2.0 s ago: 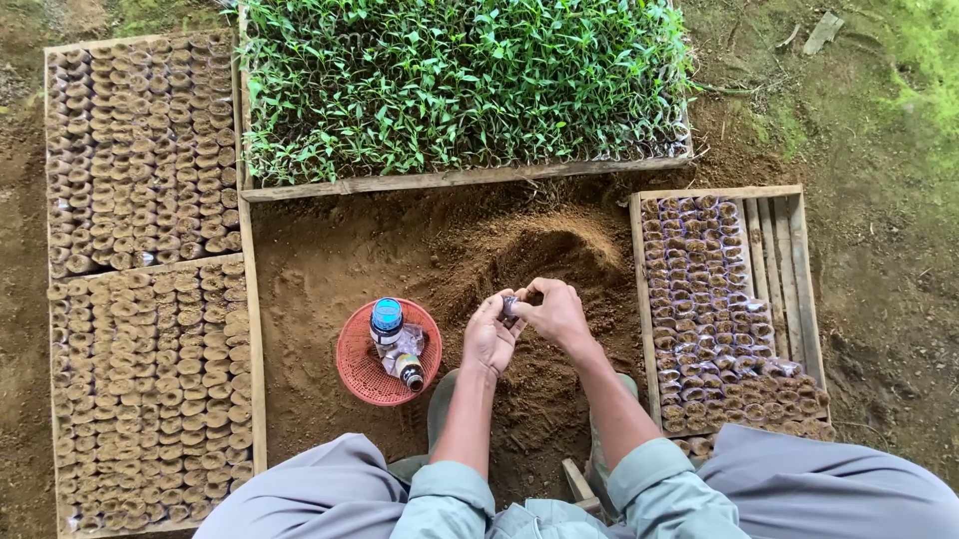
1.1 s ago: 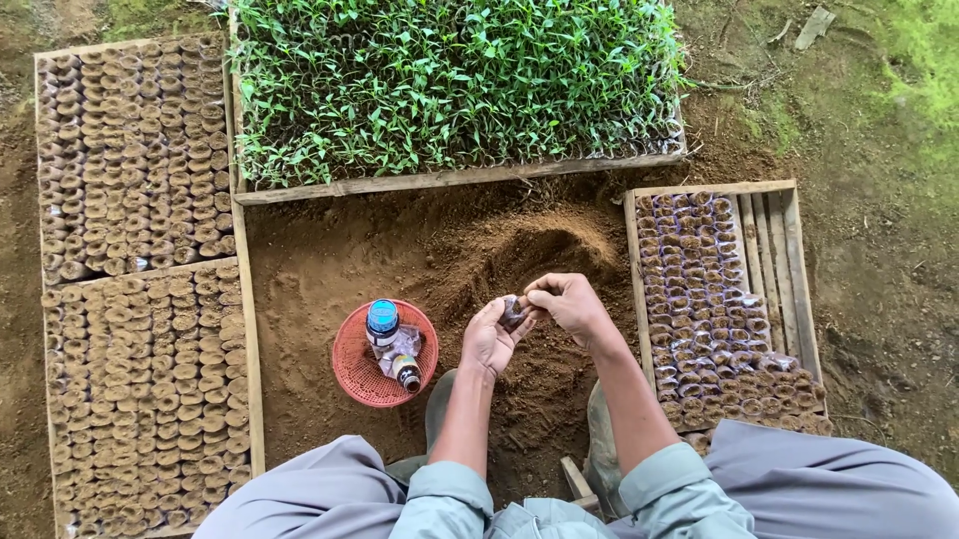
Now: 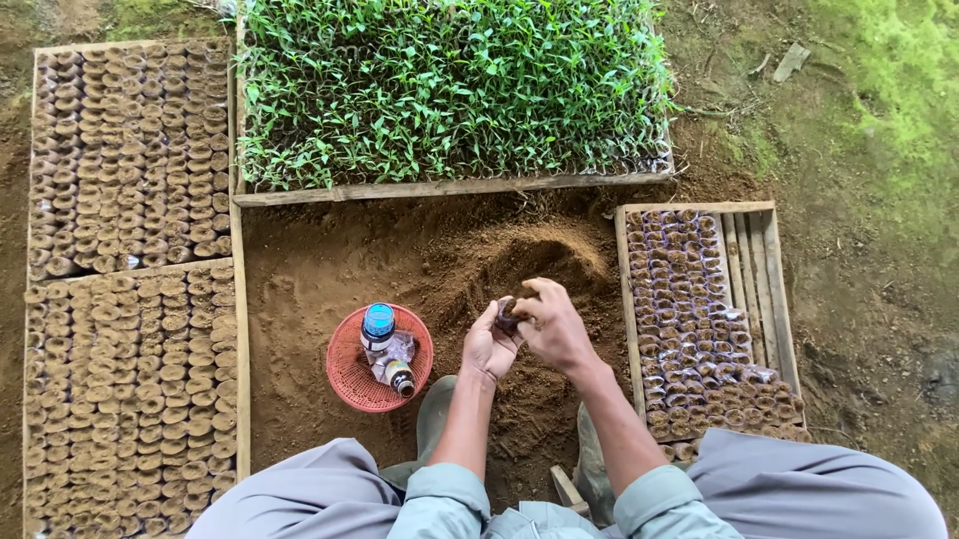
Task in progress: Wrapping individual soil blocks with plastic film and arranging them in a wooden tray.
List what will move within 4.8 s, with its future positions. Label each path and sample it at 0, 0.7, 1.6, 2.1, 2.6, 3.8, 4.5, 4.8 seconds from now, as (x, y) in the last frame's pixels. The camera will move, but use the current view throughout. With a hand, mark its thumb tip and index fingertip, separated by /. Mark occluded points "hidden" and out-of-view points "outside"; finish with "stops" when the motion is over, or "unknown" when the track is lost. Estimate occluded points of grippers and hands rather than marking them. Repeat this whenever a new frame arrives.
small plastic-wrapped soil block: (506, 314) (516, 315) (500, 308) (504, 308) (506, 311) (545, 313) (567, 310) (570, 309)
left hand: (491, 300)/(505, 298) (505, 303)/(516, 299) (483, 298)/(496, 284) (490, 298)/(500, 285) (493, 301)/(502, 289) (530, 305)/(542, 297) (551, 298)/(564, 291) (556, 296)/(569, 287)
right hand: (522, 321)/(514, 314) (523, 317)/(523, 321) (504, 367)/(503, 359) (521, 308)/(515, 300) (517, 314)/(509, 301) (563, 313)/(563, 314) (578, 316)/(579, 321) (575, 304)/(583, 302)

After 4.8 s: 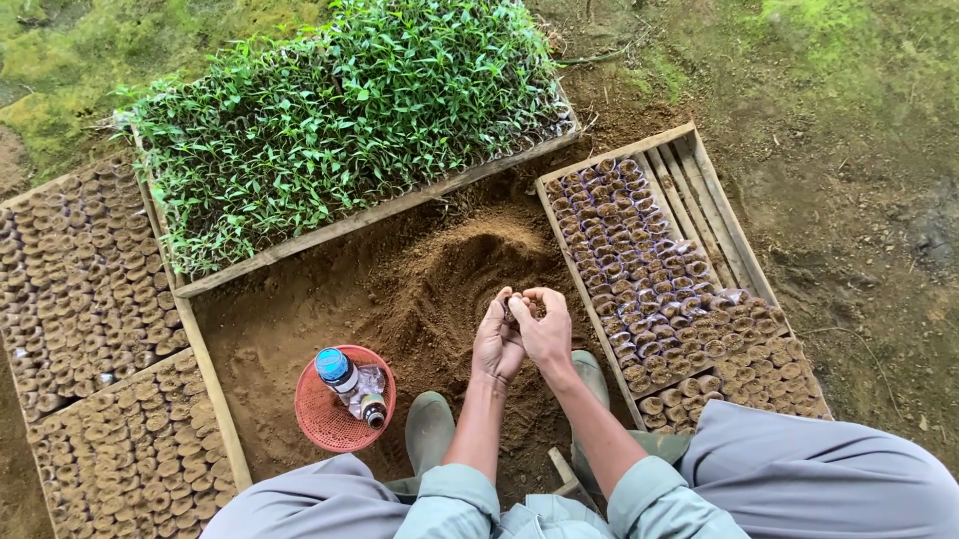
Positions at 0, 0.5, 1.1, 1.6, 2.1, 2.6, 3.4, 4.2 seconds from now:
small plastic-wrapped soil block: (511, 310) (509, 309) (519, 308) (549, 308) (578, 301) (637, 272) (659, 238) (656, 236)
left hand: (495, 302)/(506, 288) (499, 302)/(509, 292) (504, 297)/(513, 289) (534, 295)/(544, 290) (569, 291)/(579, 289) (624, 262)/(626, 265) (631, 258)/(624, 263) (619, 271)/(615, 276)
right hand: (511, 305)/(521, 299) (512, 305)/(523, 301) (531, 308)/(532, 312) (567, 302)/(572, 289) (592, 295)/(583, 289) (651, 266)/(641, 256) (664, 236)/(657, 236) (673, 232)/(653, 238)

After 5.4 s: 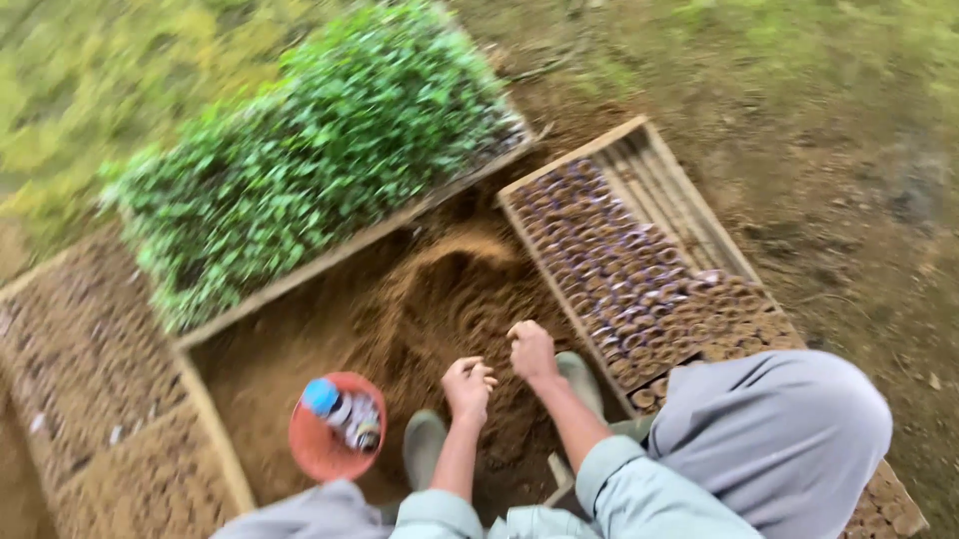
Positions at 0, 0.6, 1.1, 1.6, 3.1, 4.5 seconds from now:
left hand: (479, 367)/(480, 359) (460, 405)/(465, 403) (437, 391)/(445, 390) (437, 366)/(481, 336) (420, 377)/(429, 371) (433, 394)/(420, 395)
right hand: (516, 344)/(509, 340) (440, 371)/(448, 380) (435, 367)/(436, 381) (478, 347)/(447, 351) (388, 411)/(391, 412) (457, 363)/(455, 348)

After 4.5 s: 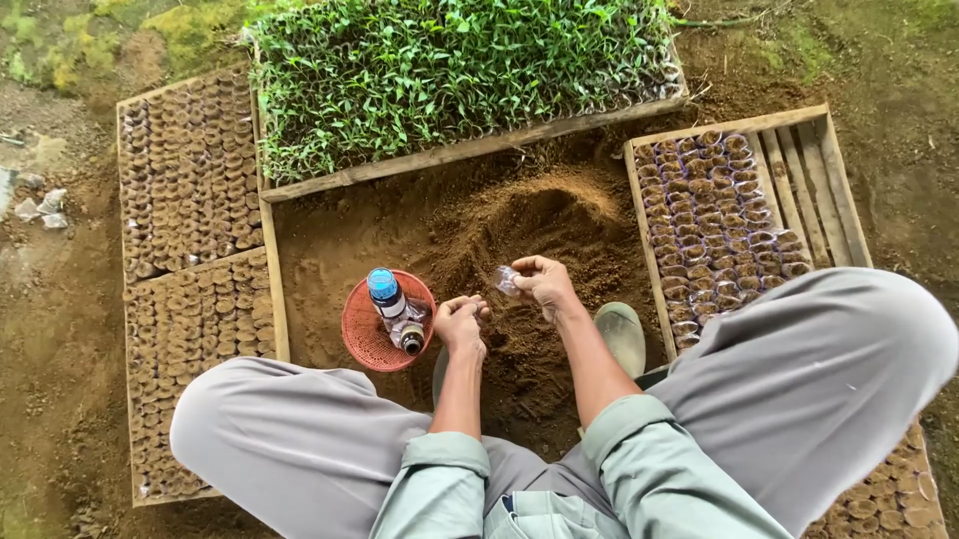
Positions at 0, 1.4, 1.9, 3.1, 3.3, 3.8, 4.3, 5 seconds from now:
left hand: (477, 302)/(464, 299) (444, 283)/(448, 282) (421, 284)/(414, 274) (479, 281)/(479, 283) (479, 280)/(479, 283) (482, 279)/(482, 283) (479, 278)/(480, 284) (473, 283)/(473, 279)
right hand: (511, 278)/(512, 264) (503, 269)/(506, 267) (506, 270)/(507, 271) (502, 276)/(500, 265) (495, 286)/(495, 268) (502, 278)/(500, 278) (488, 280)/(496, 283) (510, 276)/(509, 272)

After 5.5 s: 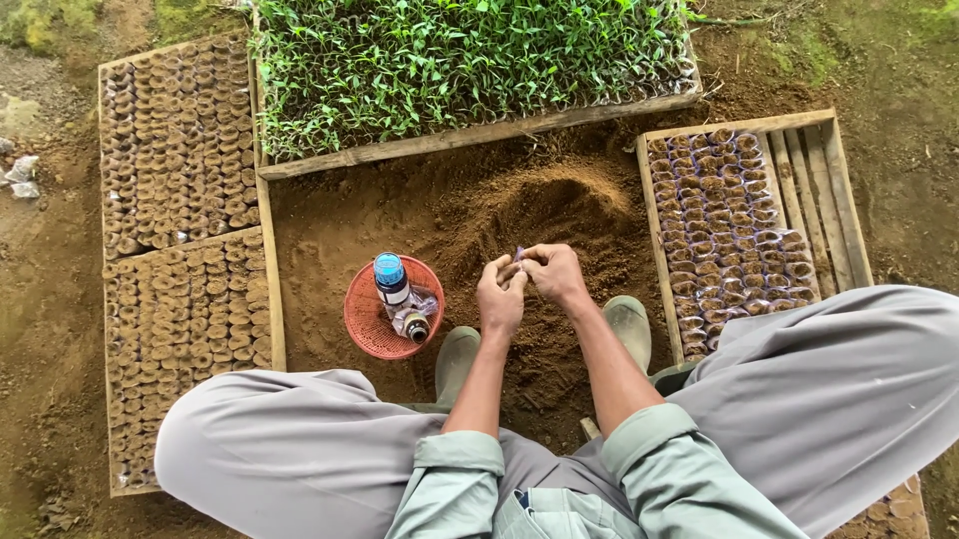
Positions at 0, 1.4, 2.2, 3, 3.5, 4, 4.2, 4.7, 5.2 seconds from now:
small clear plastic film sleeve: (517, 260) (497, 268) (507, 268) (506, 267) (504, 267) (505, 267) (505, 267) (513, 270) (514, 269)
left hand: (522, 277)/(506, 257) (489, 277)/(490, 274) (503, 277)/(505, 276) (500, 278)/(502, 275) (499, 276)/(502, 274) (508, 275)/(509, 273) stops
right hand: (523, 267)/(517, 259) (505, 326)/(515, 293) (521, 266)/(514, 257) (502, 328)/(530, 311) (523, 311)/(526, 305) (520, 265)/(514, 263) (519, 262)/(516, 260) (523, 264)/(522, 254) (521, 275)/(516, 272)

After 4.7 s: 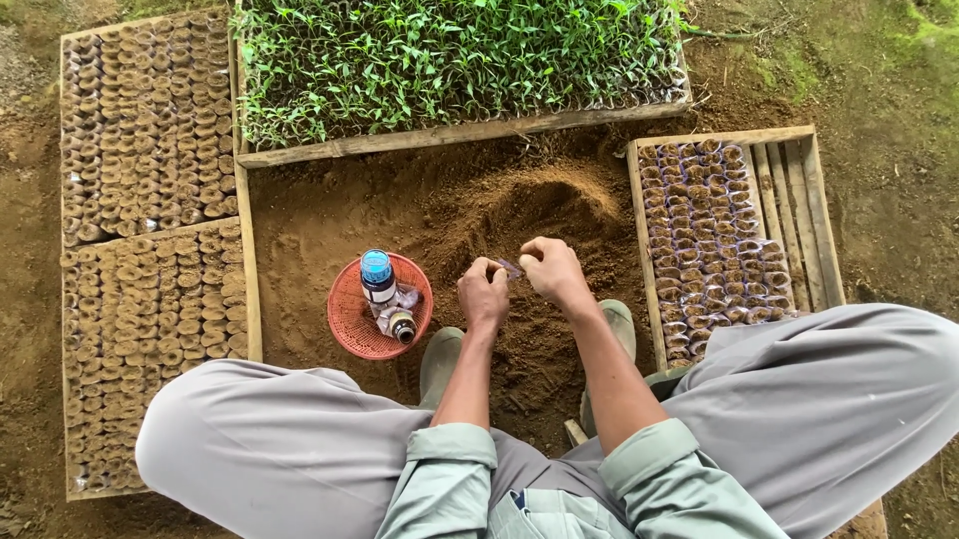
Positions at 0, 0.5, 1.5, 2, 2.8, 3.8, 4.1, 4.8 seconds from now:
left hand: (506, 275)/(507, 273) (505, 279)/(508, 277) (482, 275)/(487, 277) (487, 271)/(492, 275) (505, 273)/(507, 278) (484, 270)/(490, 275) (504, 271)/(510, 269) (485, 274)/(492, 276)
right hand: (519, 264)/(518, 254) (516, 275)/(510, 272) (492, 323)/(493, 288) (513, 316)/(509, 312) (523, 278)/(513, 264) (523, 274)/(521, 270) (518, 273)/(518, 269) (512, 281)/(513, 277)

